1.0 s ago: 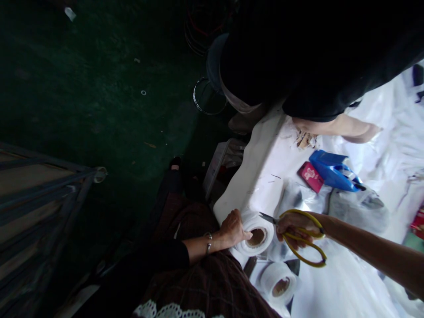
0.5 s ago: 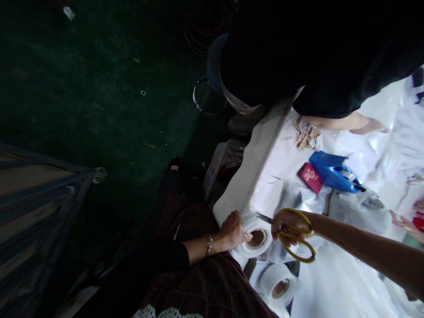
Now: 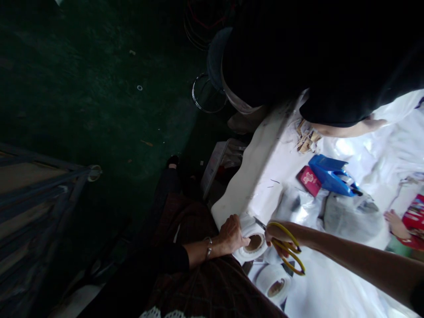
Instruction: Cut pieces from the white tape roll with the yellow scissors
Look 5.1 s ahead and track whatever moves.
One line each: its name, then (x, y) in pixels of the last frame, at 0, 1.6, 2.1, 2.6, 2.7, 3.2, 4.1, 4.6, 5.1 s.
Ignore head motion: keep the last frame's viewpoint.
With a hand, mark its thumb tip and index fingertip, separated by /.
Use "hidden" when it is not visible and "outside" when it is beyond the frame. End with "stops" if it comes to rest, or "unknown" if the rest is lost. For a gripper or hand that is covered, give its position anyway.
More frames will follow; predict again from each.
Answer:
yellow-handled scissors: (278, 240) hidden hidden hidden (269, 243) (276, 244) (265, 229) (271, 237) (268, 232)
left hand: (248, 242)/(241, 222) (247, 243)/(241, 225) (247, 243)/(241, 224) (247, 243)/(241, 222) (247, 243)/(241, 223) (244, 248)/(235, 225) stops

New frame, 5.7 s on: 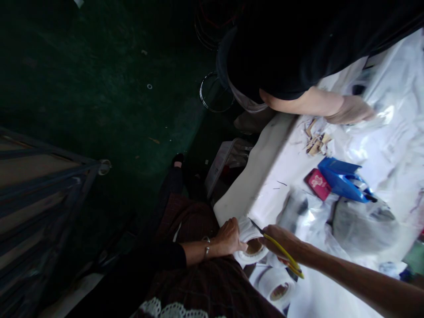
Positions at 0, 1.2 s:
right hand: (259, 241)/(267, 248) (257, 235)/(264, 240)

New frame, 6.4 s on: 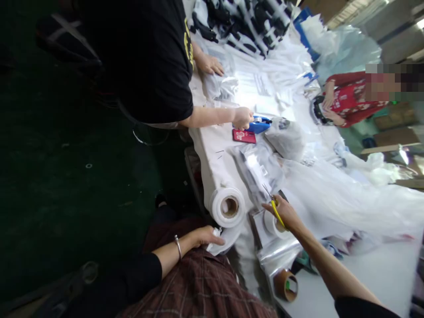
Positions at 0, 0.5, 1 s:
yellow-handled scissors: (274, 205) (294, 230) (289, 221)
white tape roll: (227, 207) (219, 207) (238, 203)
bunch of white tape strips: (224, 241) (215, 239) (226, 217)
left hand: (226, 245)/(221, 243) (217, 234)/(213, 231) (242, 205)/(240, 205)
right hand: (264, 204)/(270, 199) (287, 220)/(293, 223) (292, 229)/(298, 224)

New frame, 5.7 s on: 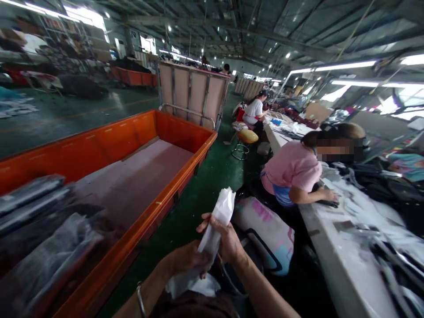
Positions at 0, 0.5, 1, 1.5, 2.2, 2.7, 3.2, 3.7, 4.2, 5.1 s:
bunch of white tape strips: (210, 240) (223, 173) (234, 149) (240, 129) (265, 129) (277, 121) (280, 122) (282, 122) (286, 119) (287, 123)
left hand: (215, 256)/(217, 266) (224, 173)/(218, 182) (236, 142)/(231, 147) (245, 124)/(244, 128) (258, 131)/(257, 133) (266, 121)/(267, 123) (277, 121)/(277, 123) (278, 119)/(276, 123) (280, 118)/(279, 120) (281, 124)/(281, 124)
right hand: (215, 215)/(206, 216) (239, 150)/(237, 152) (246, 138)/(245, 142) (255, 138)/(252, 142) (275, 117)/(273, 119) (281, 114)/(279, 116) (286, 114)/(284, 117) (291, 115)/(290, 117) (293, 113)/(294, 113) (290, 127)/(290, 128)

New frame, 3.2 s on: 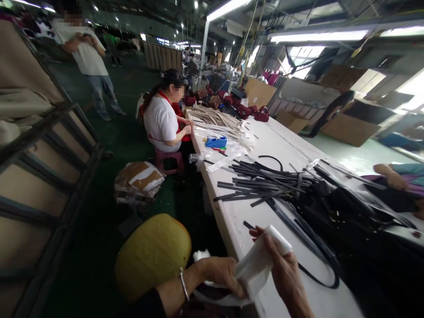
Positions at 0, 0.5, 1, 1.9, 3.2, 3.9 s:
bunch of white tape strips: (252, 268) (241, 200) (238, 156) (238, 151) stops
black strap in translucent wrap: (298, 237) (298, 237) (298, 237) (298, 237) (297, 226) (308, 247)
left hand: (245, 306)/(245, 299) (231, 208)/(225, 216) (225, 161)/(224, 164) (227, 154)/(228, 153) (290, 223)/(291, 222) (292, 236)/(286, 240)
right hand: (268, 239)/(258, 231) (264, 177)/(260, 178) (253, 141)/(254, 140) (258, 183)/(257, 184) unknown

